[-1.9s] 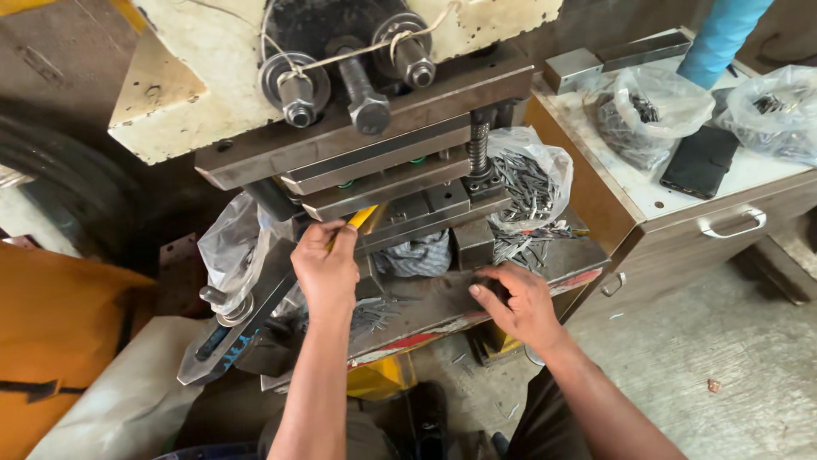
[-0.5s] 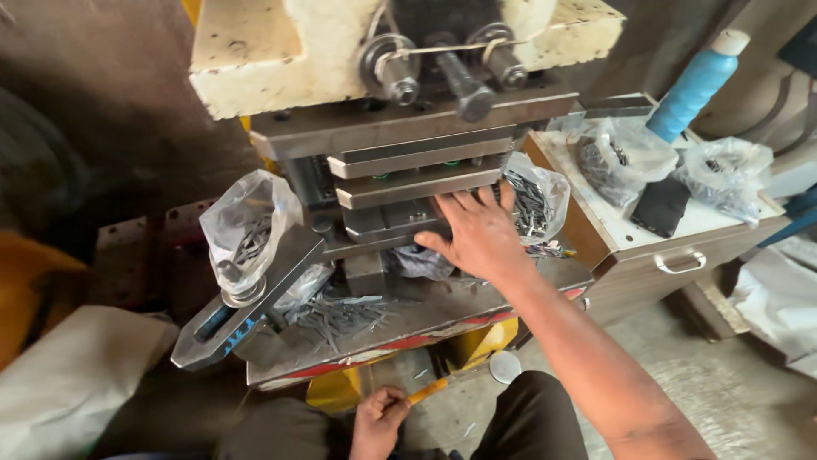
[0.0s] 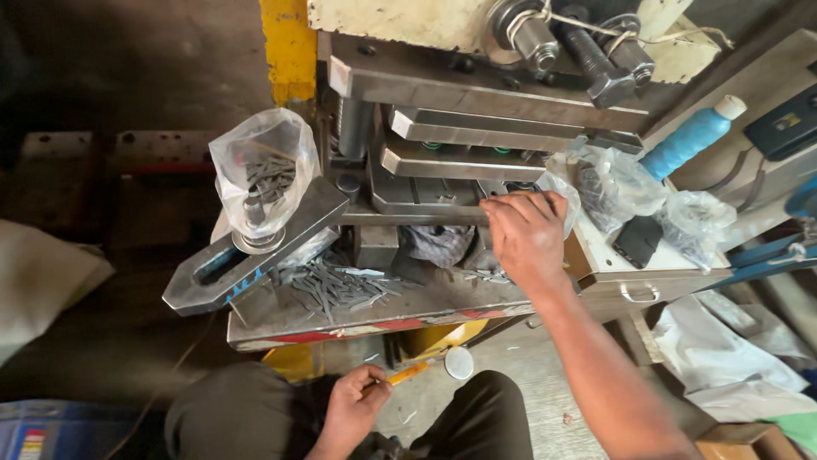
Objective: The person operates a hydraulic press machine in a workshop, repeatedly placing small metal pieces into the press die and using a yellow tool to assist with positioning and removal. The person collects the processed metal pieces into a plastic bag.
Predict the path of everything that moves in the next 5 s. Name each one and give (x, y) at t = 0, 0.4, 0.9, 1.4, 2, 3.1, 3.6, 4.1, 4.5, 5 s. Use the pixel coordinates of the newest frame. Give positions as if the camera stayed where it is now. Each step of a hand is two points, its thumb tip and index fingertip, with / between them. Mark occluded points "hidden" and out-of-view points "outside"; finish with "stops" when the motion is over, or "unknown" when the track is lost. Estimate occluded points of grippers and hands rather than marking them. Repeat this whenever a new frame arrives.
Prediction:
left hand: (398, 377)/(395, 374) (394, 378)/(392, 375) (401, 383)/(397, 377) (400, 386)/(396, 385) (393, 391)/(390, 390) (380, 390)/(377, 387) (392, 386)/(388, 383) (396, 387)/(394, 384) stops
right hand: (489, 212)/(486, 206) (477, 215)/(490, 194) (460, 214)/(486, 168) (463, 196)/(490, 159) (445, 201)/(479, 159) (436, 324)/(447, 301) (492, 299)/(488, 294) (449, 209)/(475, 165) (459, 187)/(476, 150) (459, 194)/(485, 157)

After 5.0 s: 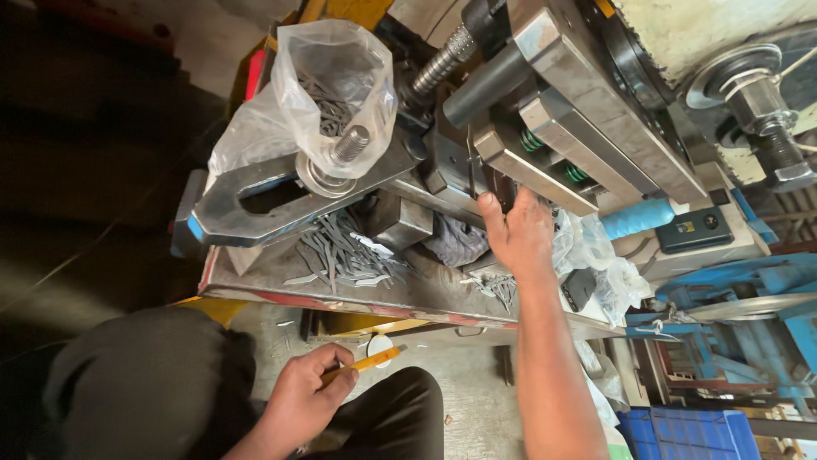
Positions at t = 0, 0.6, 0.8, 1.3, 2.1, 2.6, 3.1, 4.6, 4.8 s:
yellow flat hand tool: (373, 360) (369, 359) (363, 358) (361, 340) (417, 160) (408, 157) (385, 166) (427, 174) (435, 181)
left hand: (354, 374)/(349, 372) (352, 374)/(349, 369) (347, 372)/(343, 368) (338, 362)/(336, 359) (400, 163)/(398, 157) (398, 159)/(394, 156) (358, 192)/(353, 193) (414, 180)/(411, 175) (417, 202)/(416, 200)
right hand: (485, 197)/(517, 171) (469, 207)/(515, 172) (468, 206)/(521, 169) (467, 221)/(518, 180) (428, 204)/(449, 159) (424, 201)/(448, 148) (422, 207)/(440, 157) (423, 209)/(459, 146) (422, 208)/(456, 145)

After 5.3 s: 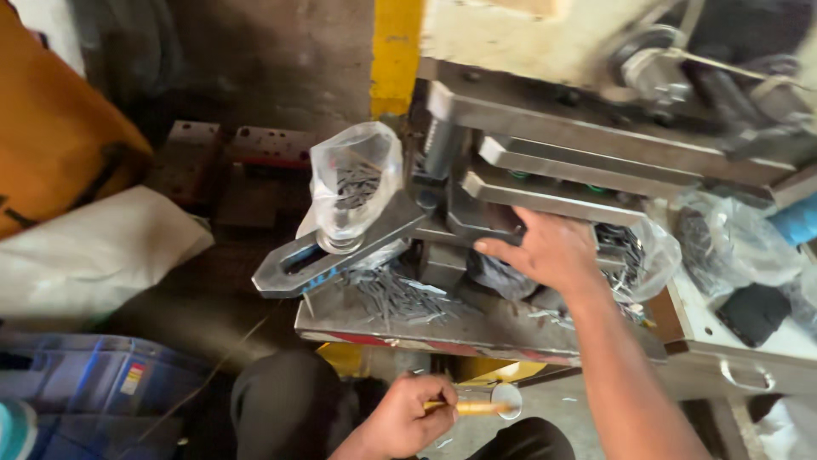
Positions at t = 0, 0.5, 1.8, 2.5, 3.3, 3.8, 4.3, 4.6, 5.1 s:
small thin metal strip: hidden hidden hidden hidden hidden hidden (413, 248) (411, 265) (409, 296)
left hand: (454, 412)/(449, 411) (459, 415)/(463, 412) (472, 448)/(498, 424) outside/(494, 450) (457, 452)/(461, 447) (456, 448)/(464, 443) (450, 457)/(453, 454) (454, 443)/(455, 437) (452, 448)/(457, 446)
right hand: (476, 250)/(501, 192) (419, 263)/(428, 177) (375, 304)/(402, 250) (370, 293)/(380, 257) (381, 269)/(405, 230) (383, 266)/(393, 237) (394, 312)/(425, 261) (377, 252)/(395, 193) (428, 307)/(428, 295)

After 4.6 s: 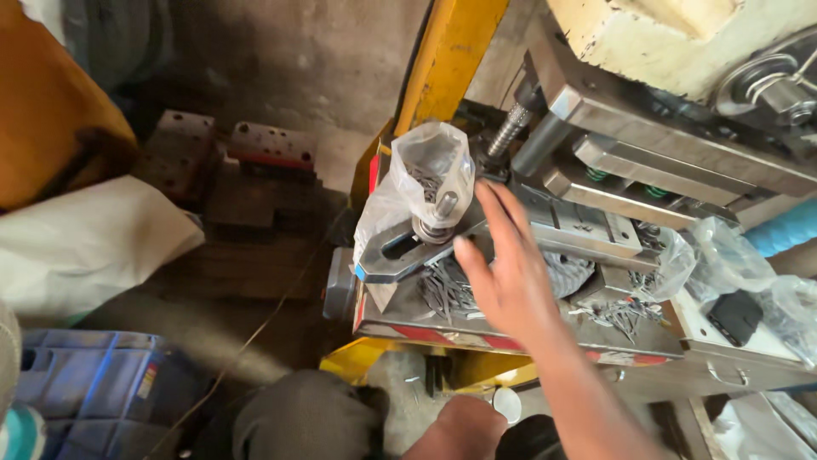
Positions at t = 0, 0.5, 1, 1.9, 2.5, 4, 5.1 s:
yellow flat hand tool: hidden hidden hidden hidden (489, 269) (484, 407) (482, 405)
small thin metal strip: (474, 261) (474, 289) (480, 254) (493, 182) hidden (538, 206) hidden
left hand: (484, 441)/(484, 435) (483, 446)/(485, 445) (483, 444)/(483, 444) (479, 416)/(476, 418) (458, 292)/(457, 289) (481, 410)/(478, 399) (479, 406)/(476, 399)
right hand: (463, 243)/(483, 188) (494, 300)/(494, 288) (425, 303)/(444, 306) (509, 204)/(513, 193) (545, 331)/(546, 325) (547, 237)/(548, 218) (523, 242)/(553, 201)

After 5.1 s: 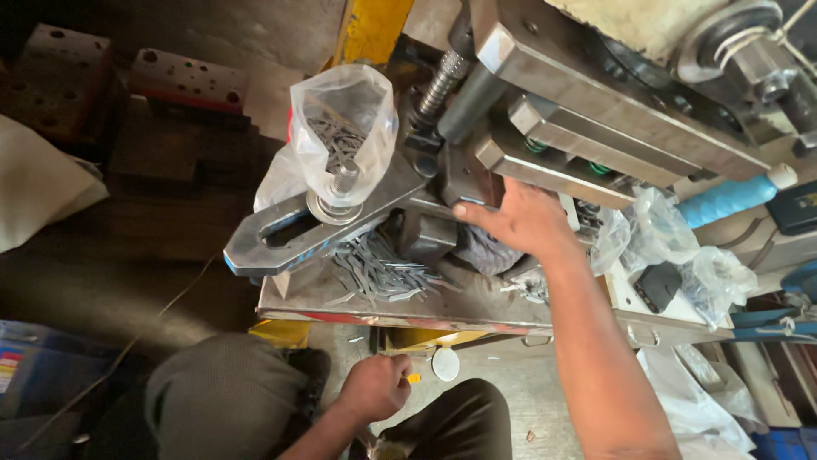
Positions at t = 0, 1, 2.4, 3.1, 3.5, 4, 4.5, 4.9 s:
small thin metal strip: hidden (436, 277) hidden (521, 191) (492, 161) (493, 151) stops
left hand: (409, 380)/(407, 372) (395, 389)/(395, 379) (396, 392)/(398, 380) (405, 389)/(402, 379) (413, 390)/(410, 378) stops
right hand: (460, 213)/(496, 168) (445, 281)/(451, 277) (447, 323)/(452, 311) (518, 219)/(522, 202) (496, 185)/(512, 168) (489, 180)/(510, 155) (494, 181)/(505, 153) (498, 179)/(516, 157)

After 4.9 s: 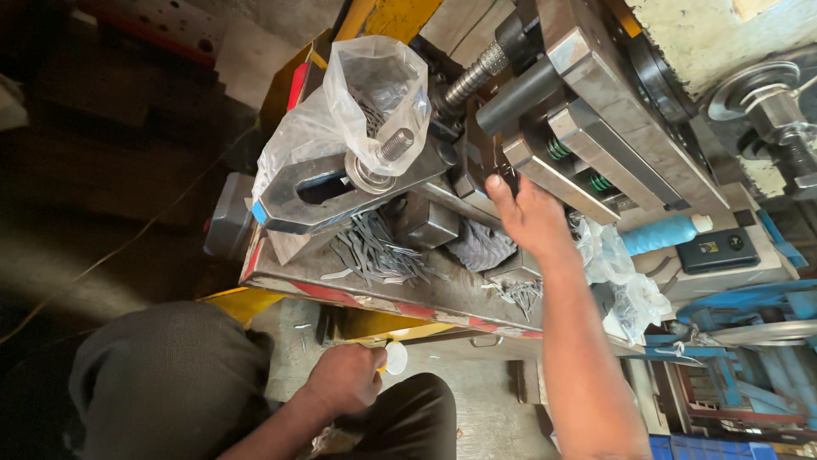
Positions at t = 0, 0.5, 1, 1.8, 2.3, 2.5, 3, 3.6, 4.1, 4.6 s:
yellow flat hand tool: (382, 368) (383, 369) (381, 368) (373, 375) (368, 374) (370, 376) (365, 376) (370, 392) (368, 391) (375, 387)
small thin metal strip: (498, 156) hidden hidden hidden hidden hidden (519, 199) stops
left hand: (379, 378)/(378, 367) (379, 379)/(378, 369) (376, 380)/(375, 370) (372, 381)/(374, 370) (366, 382)/(370, 371) (368, 382)/(369, 370) (368, 383)/(371, 368) (367, 398)/(372, 385) stops
right hand: (496, 181)/(509, 165) (507, 185)/(520, 157) (491, 199)/(515, 157) (496, 179)/(497, 163) (466, 219)/(500, 169) (462, 216)/(500, 169) (443, 301)/(451, 289) (440, 297)/(444, 306) (434, 315)/(441, 321) (433, 322)/(439, 323)

